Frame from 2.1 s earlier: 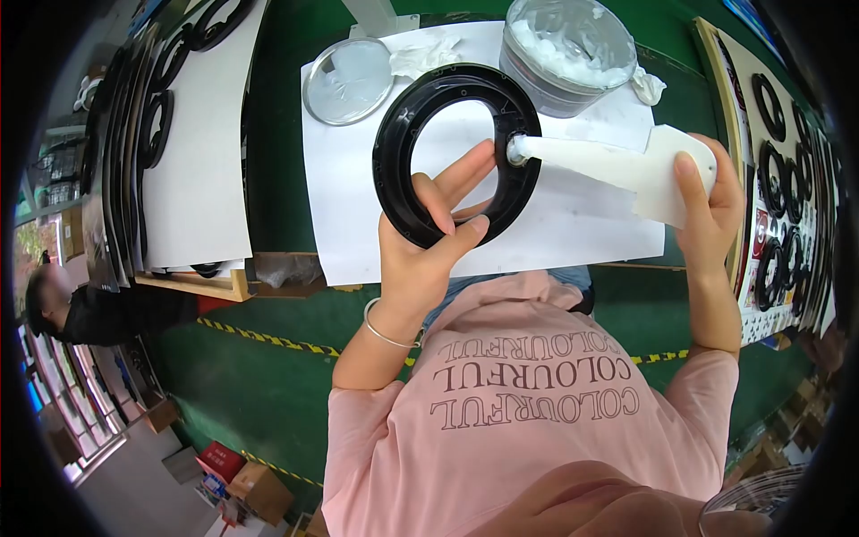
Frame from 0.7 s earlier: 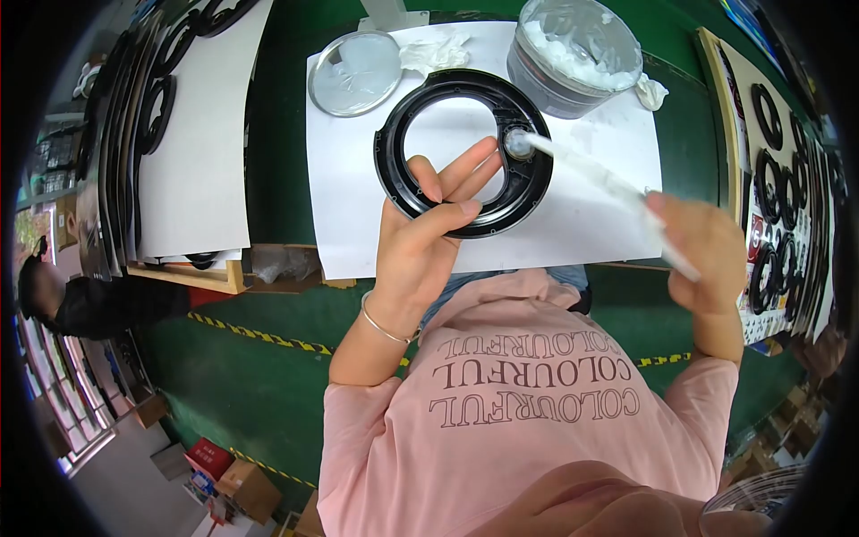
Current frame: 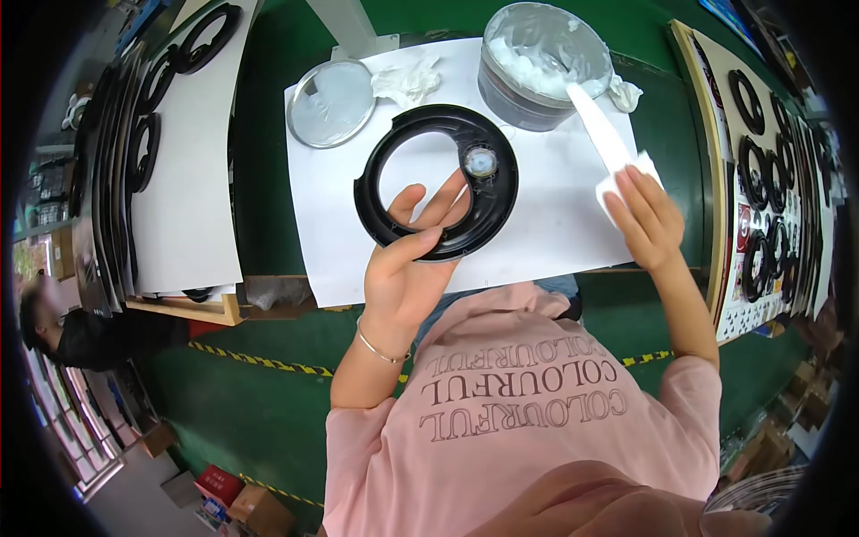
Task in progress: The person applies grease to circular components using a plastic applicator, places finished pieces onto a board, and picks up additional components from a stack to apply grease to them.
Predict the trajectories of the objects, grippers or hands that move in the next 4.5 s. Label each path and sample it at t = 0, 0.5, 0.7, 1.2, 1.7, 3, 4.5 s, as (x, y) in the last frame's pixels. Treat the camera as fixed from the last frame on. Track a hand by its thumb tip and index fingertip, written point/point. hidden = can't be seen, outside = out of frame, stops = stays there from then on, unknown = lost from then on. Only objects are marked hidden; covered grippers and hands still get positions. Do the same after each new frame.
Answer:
white plastic applicator: (612, 148) (641, 168) (630, 168) (603, 101) (677, 149) (707, 142) (597, 215)
left hand: (434, 243)/(414, 179) (457, 247)/(445, 201) (460, 247)/(451, 211) (454, 250)/(444, 226) (458, 248)/(448, 224) (450, 239)/(438, 218) (471, 245)/(464, 247)
right hand: (630, 198)/(618, 189) (686, 181)/(674, 162) (671, 187)/(669, 163) (620, 162)/(605, 145) (698, 194)/(706, 167) (716, 185)/(725, 167) (644, 241)/(650, 222)

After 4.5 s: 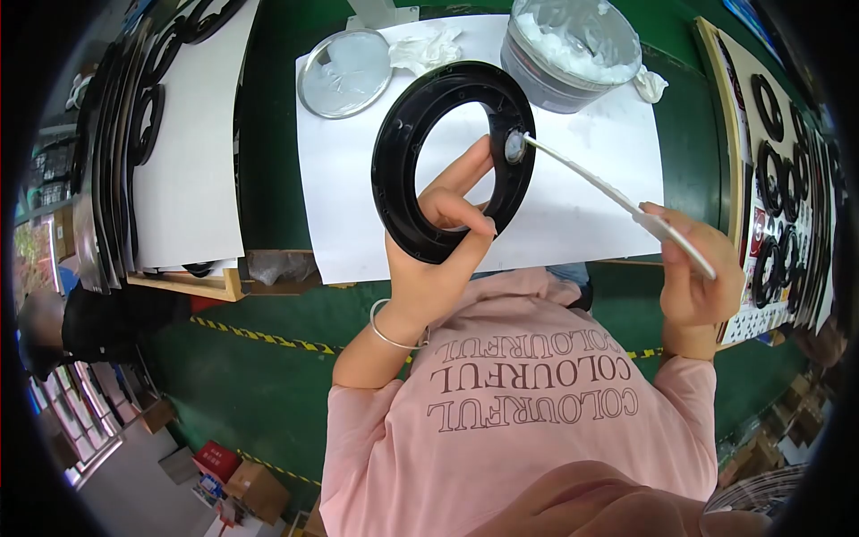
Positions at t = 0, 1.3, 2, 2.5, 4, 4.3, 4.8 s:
black plastic ring with a round socket: (454, 161) (467, 166) (476, 162) (474, 156) (462, 140) (465, 142) (457, 140)
white plastic applicator: (625, 203) (640, 187) (638, 166) (625, 186) (595, 168) (687, 110) (721, 177)
left hand: (492, 225)/(485, 226) (500, 225)/(504, 232) (499, 223)/(505, 233) (497, 224)/(494, 233) (494, 206)/(472, 217) (484, 209)/(452, 208) (476, 208)/(445, 209)
right hand: (671, 235)/(679, 215) (683, 184)/(689, 161) (676, 163)/(683, 139) (666, 214)/(658, 201) (643, 160)/(630, 146) (706, 140)/(707, 123) (713, 229)/(720, 214)

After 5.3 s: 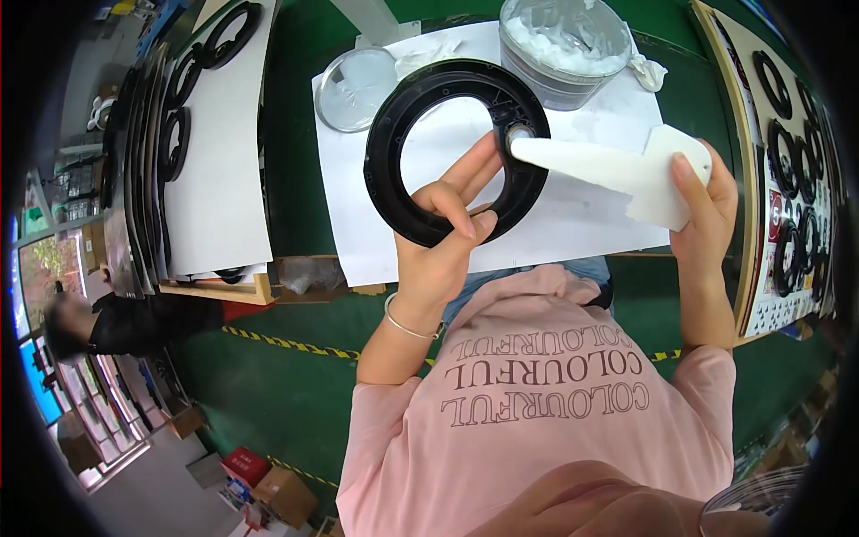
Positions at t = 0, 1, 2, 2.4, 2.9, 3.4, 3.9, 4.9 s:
black plastic ring with a round socket: (458, 153) (449, 147) (430, 146) (430, 147) (426, 148) (439, 151) (428, 146) (424, 139)
white plastic applicator: (621, 170) (620, 152) (621, 129) (590, 150) (581, 158) (594, 165) (641, 88) (590, 168)
left hand: (492, 219)/(465, 231) (485, 213)/(456, 222) (462, 209)/(435, 215) (462, 211)/(436, 216) (466, 206)/(444, 219) (472, 206)/(456, 221) (455, 202)/(423, 202) (462, 202)/(429, 213)
right hand: (683, 158)/(671, 139) (669, 132)/(657, 118) (670, 119)/(663, 104) (648, 173)/(639, 154) (635, 191)/(626, 171) (637, 163)/(633, 155) (667, 138)/(659, 120) (641, 182)/(636, 161)

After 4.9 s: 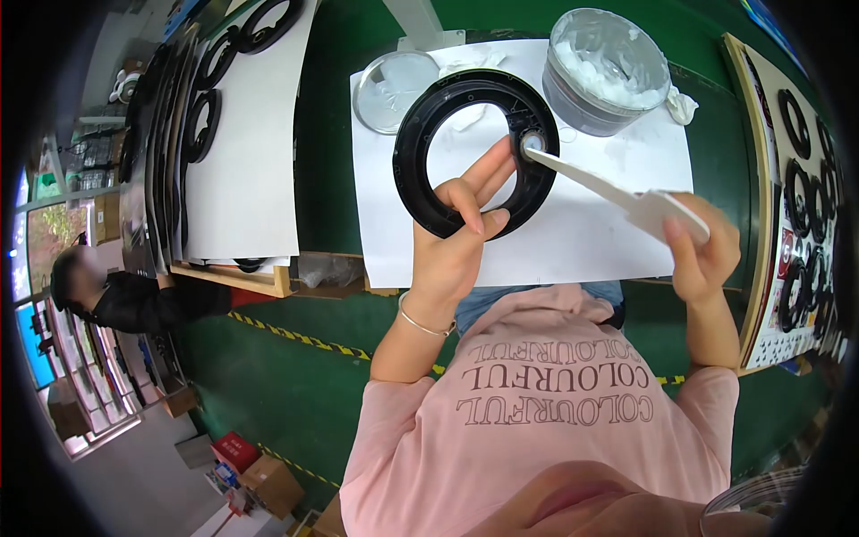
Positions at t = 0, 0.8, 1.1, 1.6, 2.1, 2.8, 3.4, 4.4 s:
black plastic ring with a round socket: (475, 154) (480, 156) (484, 156) (491, 156) (498, 155) (493, 157) stops
white plastic applicator: (625, 200) (644, 173) (658, 167) (709, 121) (708, 134) (642, 194) (651, 189) (679, 137)
right hand: (671, 218)/(669, 198) (691, 177)/(682, 160) (706, 174)/(698, 153) (742, 115)/(738, 91) (750, 136)/(752, 111) (690, 215)/(687, 197) (702, 207)/(701, 185) (703, 186)/(697, 161)

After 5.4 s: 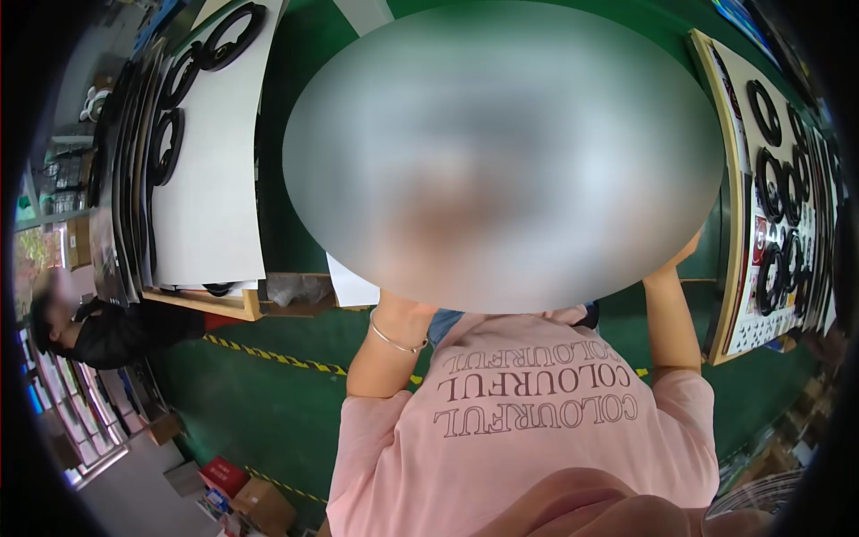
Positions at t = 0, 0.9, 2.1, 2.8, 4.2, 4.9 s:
black plastic ring with a round socket: hidden (397, 178) (488, 169) (491, 169) (475, 176) (438, 172)
white plastic applicator: hidden (689, 110) (634, 174) (637, 175) (623, 175) (610, 156)
left hand: (468, 234)/(427, 235) (422, 231)/(395, 223) (497, 229)/(470, 225) (495, 238)/(465, 227) (484, 246)/(450, 242) (465, 236)/(429, 243)
right hand: (658, 184)/(658, 158) (697, 182)/(713, 159) (677, 145)/(670, 125) (682, 143)/(673, 125) (672, 142)/(657, 125) (661, 128)/(645, 116)

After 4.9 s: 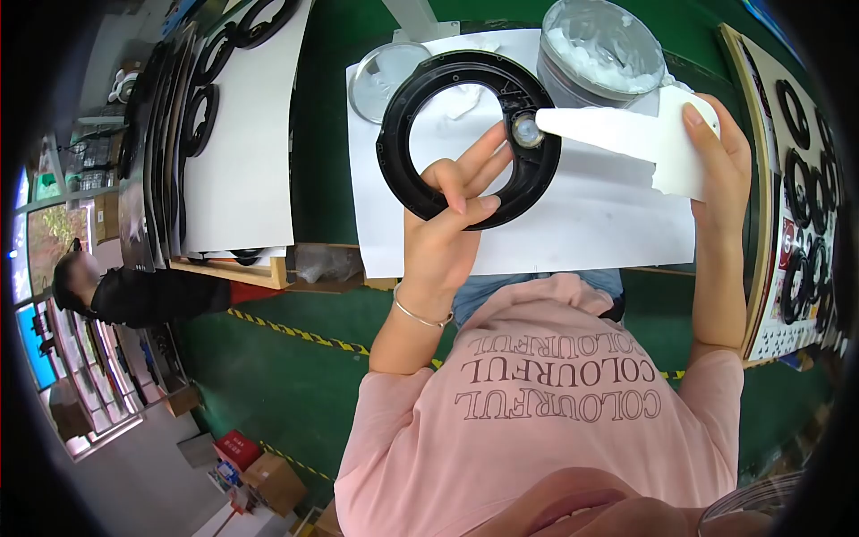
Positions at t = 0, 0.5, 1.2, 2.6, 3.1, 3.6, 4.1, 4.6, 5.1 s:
black plastic ring with a round socket: (468, 140) (461, 139) (455, 139) (453, 138) (447, 136) (454, 139) stops
white plastic applicator: (639, 136) (616, 140) (611, 129) (630, 127) (651, 147) (614, 170) (617, 184) (636, 157) (690, 95)
left hand: (494, 205)/(458, 208) (485, 205)/(445, 208) (479, 202)/(441, 205) (473, 202)/(433, 204) (473, 201)/(437, 203) (481, 205)/(446, 207) (484, 203)/(453, 205) (475, 206)/(437, 207) (466, 203)/(428, 197)
right hand: (688, 109)/(673, 98) (671, 107)/(660, 98) (662, 99)/(652, 90) (679, 94)/(667, 88) (708, 135)/(709, 120) (656, 202)/(662, 185) (667, 198)/(673, 185) (696, 153)/(692, 138) (718, 113)/(716, 105)

